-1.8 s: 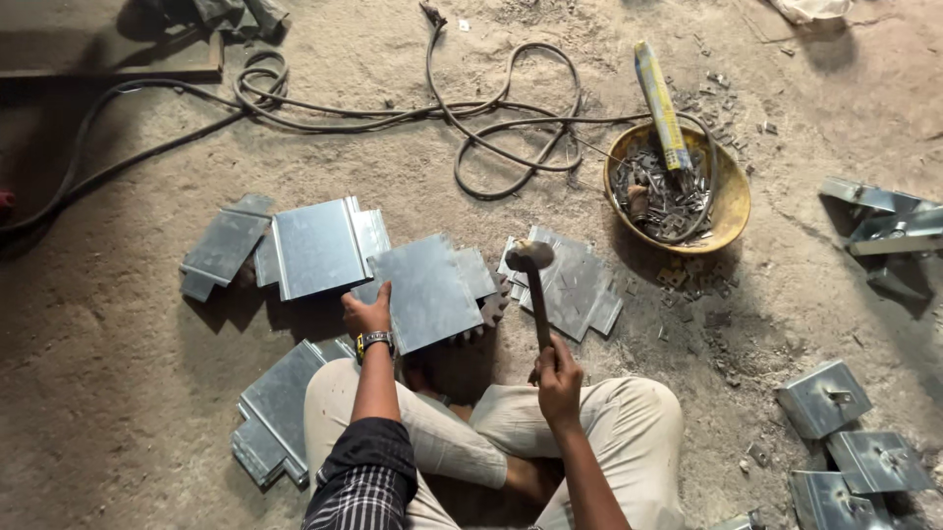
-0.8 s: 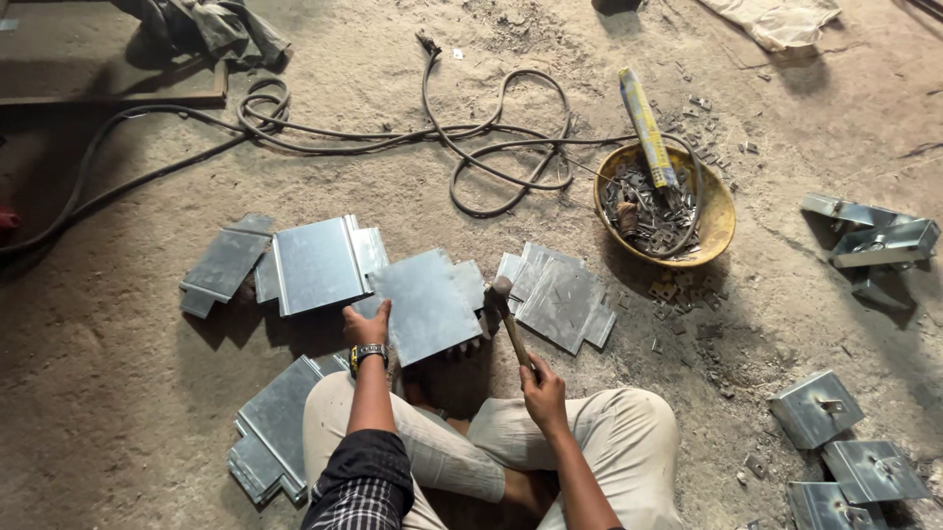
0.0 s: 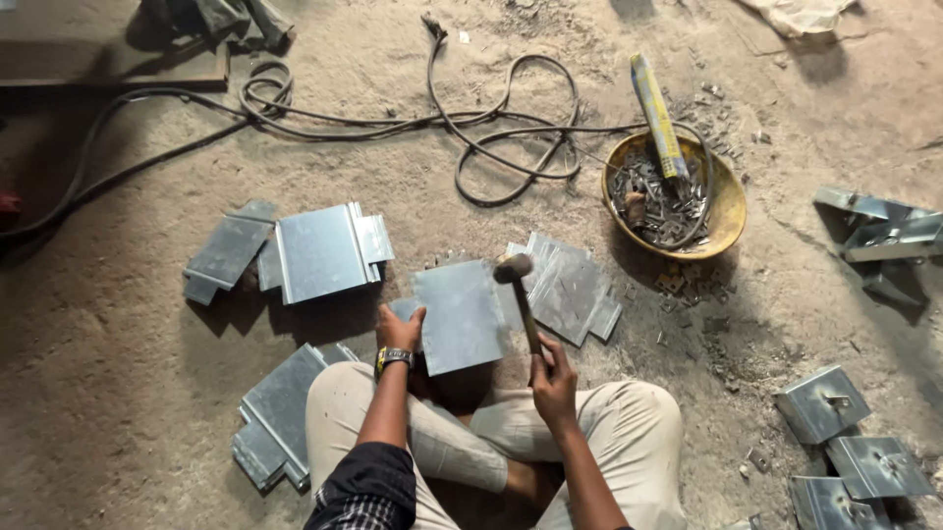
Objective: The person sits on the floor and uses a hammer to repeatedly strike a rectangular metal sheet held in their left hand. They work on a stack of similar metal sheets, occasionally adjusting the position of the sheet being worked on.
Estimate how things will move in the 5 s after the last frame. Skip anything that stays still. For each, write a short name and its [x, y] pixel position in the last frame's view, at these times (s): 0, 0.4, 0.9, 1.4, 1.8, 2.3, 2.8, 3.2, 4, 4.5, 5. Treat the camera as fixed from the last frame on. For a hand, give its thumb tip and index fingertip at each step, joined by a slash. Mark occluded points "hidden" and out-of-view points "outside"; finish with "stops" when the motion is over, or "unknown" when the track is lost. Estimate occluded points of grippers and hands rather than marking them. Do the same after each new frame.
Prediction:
hammer with wooden handle: [523, 302] [517, 302] [548, 348] [510, 371] [511, 370] [510, 368] [512, 353] [514, 349] [512, 357] [517, 379] [522, 363]
flat tabbed metal sheet: [458, 317] [459, 311] [465, 305] [561, 269] [590, 278] stops
ridged tabbed metal sheet: [287, 402] [287, 402] [287, 402] [287, 402] [287, 402] [287, 402] [315, 381] [320, 368] [316, 353] [407, 272] [461, 314]
left hand: [422, 307]/[384, 303] [424, 302]/[384, 298] [411, 294]/[391, 289] [504, 240]/[499, 235] [432, 235]/[423, 232] [290, 411]/[257, 435] [294, 410]/[289, 428] [282, 393]/[252, 421] [272, 366]/[248, 378] [338, 276]/[335, 282] [415, 299]/[394, 303]
right hand: [535, 351]/[536, 329] [528, 352]/[526, 335] [549, 364]/[539, 361] [515, 386]/[513, 383] [517, 386]/[514, 385] [515, 374]/[512, 383] [521, 360]/[517, 364] [522, 360]/[519, 364] [518, 366]/[517, 376] [521, 387]/[520, 391] [518, 375]/[520, 382]

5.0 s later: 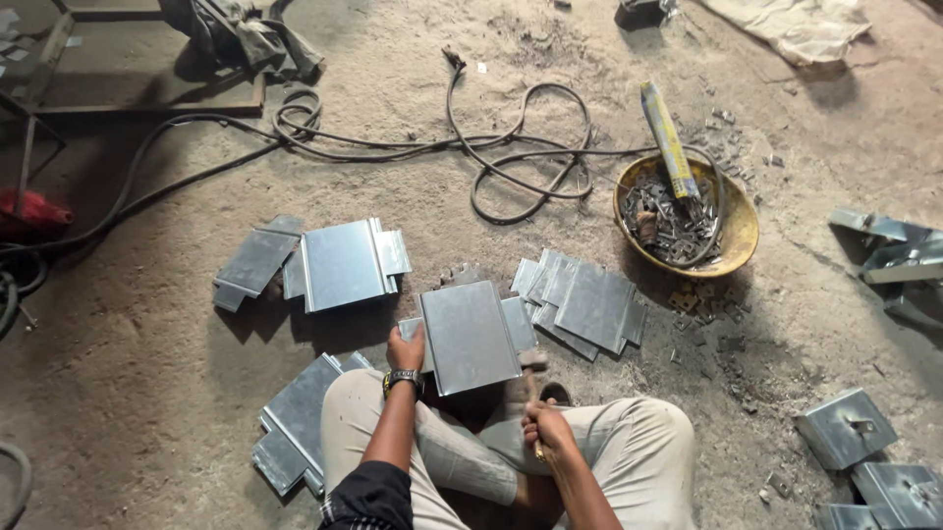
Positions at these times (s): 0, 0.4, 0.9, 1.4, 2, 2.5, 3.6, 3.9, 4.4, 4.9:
hammer with wooden handle: [530, 386] [560, 317] [515, 335] [661, 304] [550, 305] [564, 313] [606, 276] [741, 352] [591, 287] [529, 315]
left hand: [425, 321]/[405, 326] [442, 341]/[405, 332] [446, 343]/[409, 335] [449, 335]/[415, 331] [447, 334]/[415, 333] [449, 336]/[419, 338] [447, 329]/[417, 333] [448, 326]/[418, 329] stops
right hand: [526, 399]/[528, 405] [550, 371]/[564, 347] [517, 378]/[519, 384] [602, 355]/[588, 357] [555, 349]/[547, 369] [542, 336]/[542, 346] [580, 338]/[578, 357] [629, 352]/[610, 326] [569, 345]/[556, 360] [540, 356]/[533, 370]

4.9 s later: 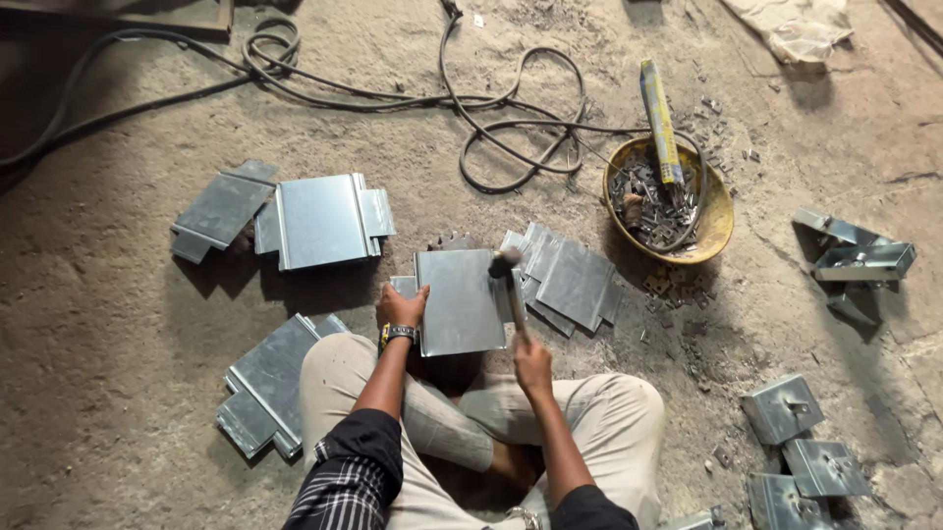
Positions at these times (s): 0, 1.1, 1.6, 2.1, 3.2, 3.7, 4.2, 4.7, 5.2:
hammer with wooden handle: [514, 294] [701, 305] [526, 296] [571, 283] [641, 277] [518, 296] [575, 306] [678, 310] [620, 264]
ridged tabbed metal sheet: [460, 302] [461, 298] [458, 299] [461, 295] [459, 293] [457, 289] stops
left hand: [428, 289]/[396, 292] [426, 288]/[393, 291] [426, 287]/[396, 294] [428, 284]/[398, 292] [432, 287]/[394, 287] [433, 283]/[393, 284] [427, 280]/[388, 282] [432, 273]/[393, 271] [429, 270]/[390, 268]
right hand: [521, 336]/[513, 349] [623, 354]/[602, 343] [529, 344]/[518, 361] [551, 305]/[552, 307] [611, 327]/[617, 306] [528, 335]/[523, 319] [553, 332]/[547, 333] [606, 349]/[617, 321] [588, 315]/[595, 306]

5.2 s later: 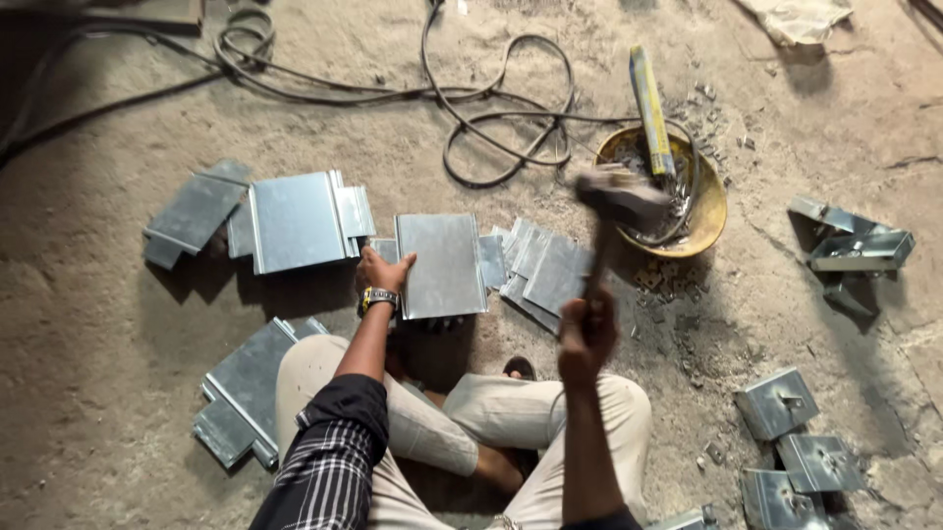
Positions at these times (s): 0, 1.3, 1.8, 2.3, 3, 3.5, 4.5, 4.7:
hammer with wooden handle: [604, 243] [547, 262] [499, 273] [563, 291] [550, 281] [685, 305] [511, 280] [598, 264]
ridged tabbed metal sheet: [441, 265] [434, 259] [431, 248] [434, 251] stops
left hand: [413, 253]/[373, 251] [408, 246]/[369, 248] [404, 241]/[365, 244] [406, 245]/[368, 249] [407, 239]/[371, 243] stops
right hand: [572, 296]/[579, 286] [541, 303]/[532, 313] [509, 304]/[500, 318] [542, 298]/[526, 306] [533, 306]/[522, 312] [600, 330]/[587, 315] [520, 319]/[509, 334] [575, 318]/[561, 323]

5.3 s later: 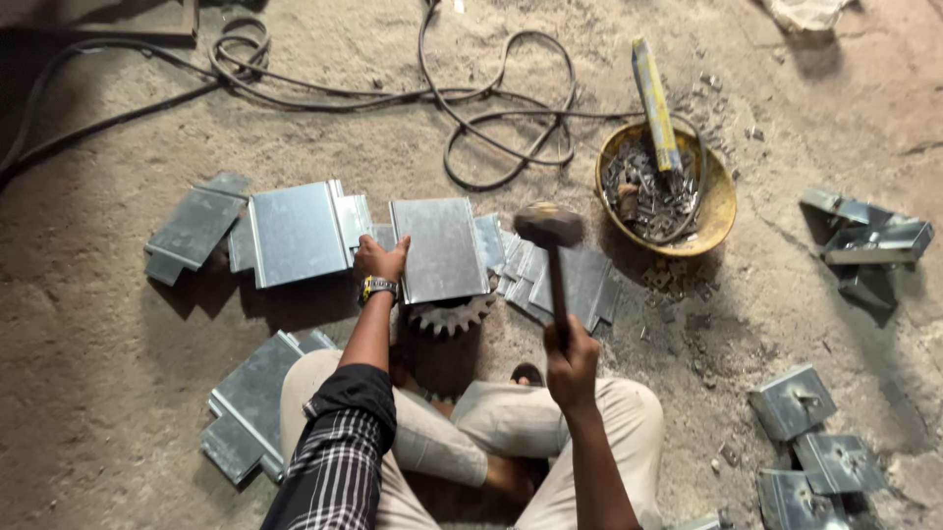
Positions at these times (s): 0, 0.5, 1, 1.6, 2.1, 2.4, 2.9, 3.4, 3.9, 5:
hammer with wooden handle: [556, 269] [519, 290] [537, 303] [521, 313] [568, 330] [529, 294] [522, 306] [541, 295] [533, 299] [524, 293]
ridged tabbed metal sheet: [439, 249] [437, 245] [438, 249] [435, 249] [435, 250] [433, 247] [432, 249] [438, 259] [439, 276] [444, 311]
left hand: [408, 240]/[374, 246] [407, 239]/[374, 245] [406, 241]/[372, 248] [404, 240]/[369, 247] [404, 241]/[370, 249] [402, 241]/[368, 249] [400, 241]/[366, 248] [408, 250]/[374, 253] [412, 264]/[377, 259] [411, 299]/[374, 298]
right hand: [551, 322]/[550, 328] [517, 332]/[512, 349] [528, 328]/[521, 323] [516, 336]/[511, 351] [543, 361]/[548, 333] [529, 345]/[518, 348] [524, 350]/[515, 359] [538, 349]/[526, 359] [531, 348]/[522, 356] [525, 340]/[513, 346]

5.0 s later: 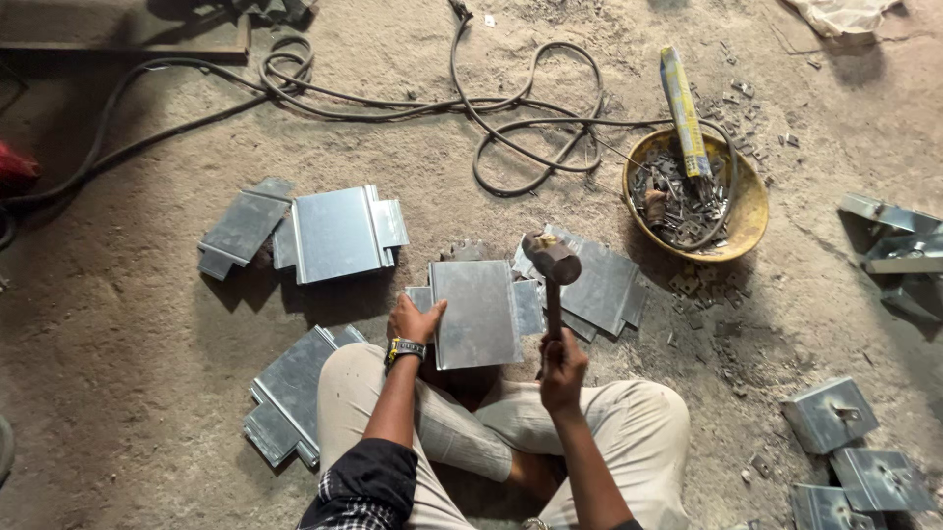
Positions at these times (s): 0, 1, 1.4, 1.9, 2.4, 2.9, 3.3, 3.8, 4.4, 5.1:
hammer with wooden handle: [553, 296] [572, 287] [550, 282] [557, 282] [550, 287] [524, 298] [560, 290] [550, 296] [532, 291] [554, 284]
ridged tabbed metal sheet: [474, 314] [473, 312] [473, 314] [473, 321] [470, 320] [471, 313] [451, 304] stops
left hand: [442, 302]/[408, 300] [442, 306]/[407, 303] [443, 307]/[406, 302] [443, 309]/[406, 304] [442, 306]/[407, 306] [443, 301]/[409, 303] [422, 290]/[387, 291] [425, 285]/[389, 287] stops
right hand: [553, 342]/[541, 348] [559, 328]/[555, 335] [551, 330]/[545, 339] [554, 327]/[549, 335] [550, 331]/[544, 344] [534, 343]/[531, 350] [563, 341]/[554, 354] [555, 335]/[546, 350] [540, 326]/[533, 341] [555, 328]/[544, 341]

